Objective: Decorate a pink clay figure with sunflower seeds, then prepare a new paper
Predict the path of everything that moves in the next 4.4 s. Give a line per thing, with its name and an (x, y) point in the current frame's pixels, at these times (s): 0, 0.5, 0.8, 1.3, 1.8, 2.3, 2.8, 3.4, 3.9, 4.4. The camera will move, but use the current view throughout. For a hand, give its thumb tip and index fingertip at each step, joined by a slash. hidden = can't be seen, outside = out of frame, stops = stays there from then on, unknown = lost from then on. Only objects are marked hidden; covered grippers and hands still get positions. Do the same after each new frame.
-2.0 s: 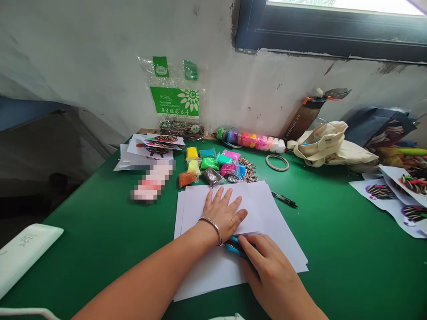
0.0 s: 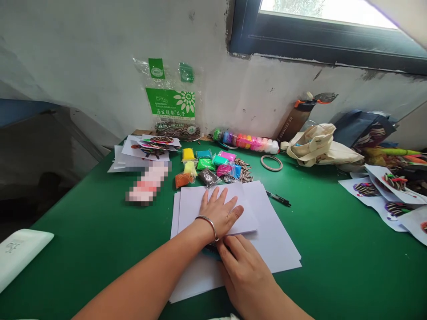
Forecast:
blue utility knife: (212, 250) (210, 250) (205, 250) (205, 253) (196, 268) (229, 260) (315, 214) (311, 217) stops
left hand: (243, 207)/(237, 199) (242, 205)/(237, 199) (241, 205)/(237, 199) (241, 206)/(237, 200) (242, 207)/(237, 200) (242, 210)/(237, 201) (248, 249)/(243, 215) (235, 225)/(237, 234) (243, 234)/(238, 241) (248, 244)/(241, 245)
right hand: (227, 257)/(213, 244) (224, 259)/(211, 243) (220, 260)/(207, 247) (220, 265)/(208, 247) (212, 275)/(203, 258) (247, 268)/(233, 251) (318, 221)/(316, 210) (260, 202)/(252, 193) (251, 201)/(246, 195) (242, 205)/(240, 190)

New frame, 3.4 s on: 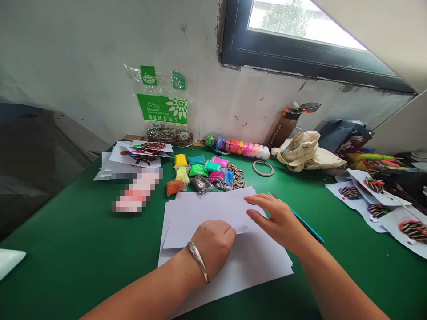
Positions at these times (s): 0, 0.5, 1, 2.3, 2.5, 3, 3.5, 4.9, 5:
folded white paper: (208, 220) (210, 220) (213, 225) (212, 226) (211, 223) (221, 198) (227, 201) (229, 222) (229, 217)
left hand: (227, 234)/(229, 243) (236, 242)/(231, 251) (240, 253)/(234, 255) (241, 255)/(234, 253) (235, 248)/(233, 254) (211, 196)/(214, 202) (202, 183)/(203, 202) (217, 201)/(212, 191) (217, 203)/(210, 190)
right hand: (251, 209)/(244, 200) (243, 208)/(238, 202) (235, 212)/(232, 196) (236, 212)/(232, 199) (238, 206)/(234, 197) (266, 187)/(251, 178) (244, 201)/(234, 197) (250, 207)/(245, 202) (254, 196)/(246, 185)

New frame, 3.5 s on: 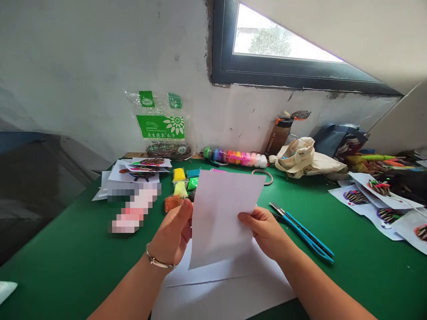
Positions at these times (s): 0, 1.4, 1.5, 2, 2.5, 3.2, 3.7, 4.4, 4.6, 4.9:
folded white paper: (223, 216) (228, 239) (228, 233) (224, 214) (222, 210) (223, 203) (222, 204) (231, 234) (231, 235) (228, 221)
left hand: (196, 200)/(199, 219) (214, 216)/(210, 205) (214, 218)/(209, 204) (208, 205)/(208, 207) (211, 211)/(204, 214) (211, 214)/(205, 216) (209, 205)/(205, 212) (214, 215)/(208, 219) (213, 212)/(208, 215) (214, 212)/(209, 220)
right hand: (242, 215)/(232, 210) (250, 221)/(244, 215) (252, 208)/(244, 197) (245, 210)/(236, 214) (242, 213)/(242, 225) (244, 210)/(250, 223) (243, 212)/(238, 218) (246, 223)/(244, 237) (242, 220)/(241, 228) (243, 212)/(241, 219)

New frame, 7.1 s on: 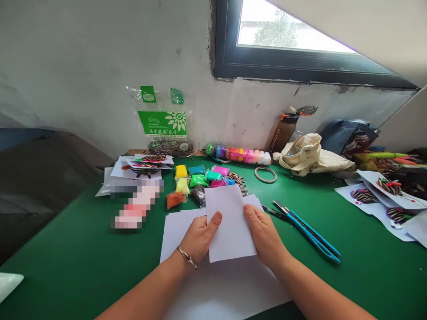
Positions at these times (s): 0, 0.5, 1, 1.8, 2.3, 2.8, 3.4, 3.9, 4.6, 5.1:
folded white paper: (230, 224) (231, 225) (228, 223) (232, 235) (233, 246) (225, 228) (231, 217) (232, 215) (227, 211) (226, 208)
left hand: (225, 212)/(225, 234) (225, 213)/(226, 235) (222, 211)/(228, 229) (229, 220)/(229, 241) (234, 229)/(232, 251) (224, 215)/(225, 234) (221, 211)/(212, 227) (222, 212)/(214, 229) (219, 207)/(210, 225) (218, 207)/(213, 224)
right hand: (245, 206)/(237, 217) (245, 206)/(243, 221) (245, 206)/(242, 221) (245, 207)/(239, 218) (246, 208)/(240, 218) (246, 207)/(238, 221) (243, 206)/(244, 222) (244, 206)/(245, 221) (244, 212)/(243, 226) (239, 212)/(247, 230)

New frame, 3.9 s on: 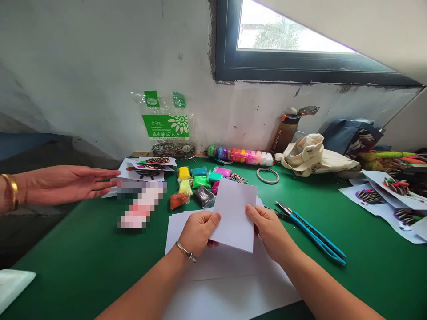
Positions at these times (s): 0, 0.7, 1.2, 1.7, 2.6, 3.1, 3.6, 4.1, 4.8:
folded white paper: (234, 215) (230, 211) (228, 208) (230, 210) (231, 223) (235, 229) (236, 229) (235, 227) (229, 220)
right hand: (246, 206)/(247, 222) (246, 212)/(245, 226) (241, 213)/(249, 230) (244, 209)/(249, 225) (250, 202)/(249, 216) (254, 199)/(257, 213) (256, 197)/(260, 214) (255, 197)/(258, 214) (246, 207)/(255, 224)

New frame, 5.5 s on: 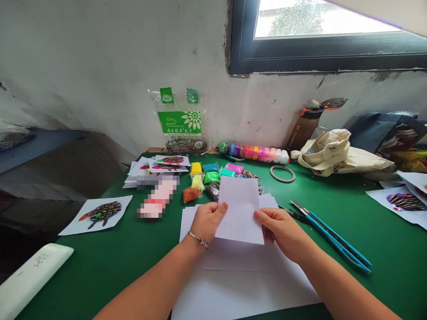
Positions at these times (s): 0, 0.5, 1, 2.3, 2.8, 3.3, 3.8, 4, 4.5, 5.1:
folded white paper: (240, 211) (237, 206) (235, 204) (249, 222) (250, 227) (248, 222) (238, 206) (239, 207) (250, 239) (244, 250)
left hand: (230, 202)/(218, 219) (231, 201)/(221, 217) (228, 199)/(219, 215) (241, 212)/(226, 226) (243, 215)/(229, 228) (241, 213)/(227, 226) (231, 201)/(223, 215) (232, 202)/(223, 216) (240, 213)/(231, 224) (239, 209)/(230, 221)
right hand: (254, 211)/(262, 230) (254, 212)/(262, 232) (250, 226)/(259, 242) (273, 192)/(270, 204) (270, 196)/(268, 206) (268, 197)/(266, 208) (249, 222)/(253, 241) (251, 223)/(254, 241) (257, 212)/(250, 217) (254, 209)/(258, 222)

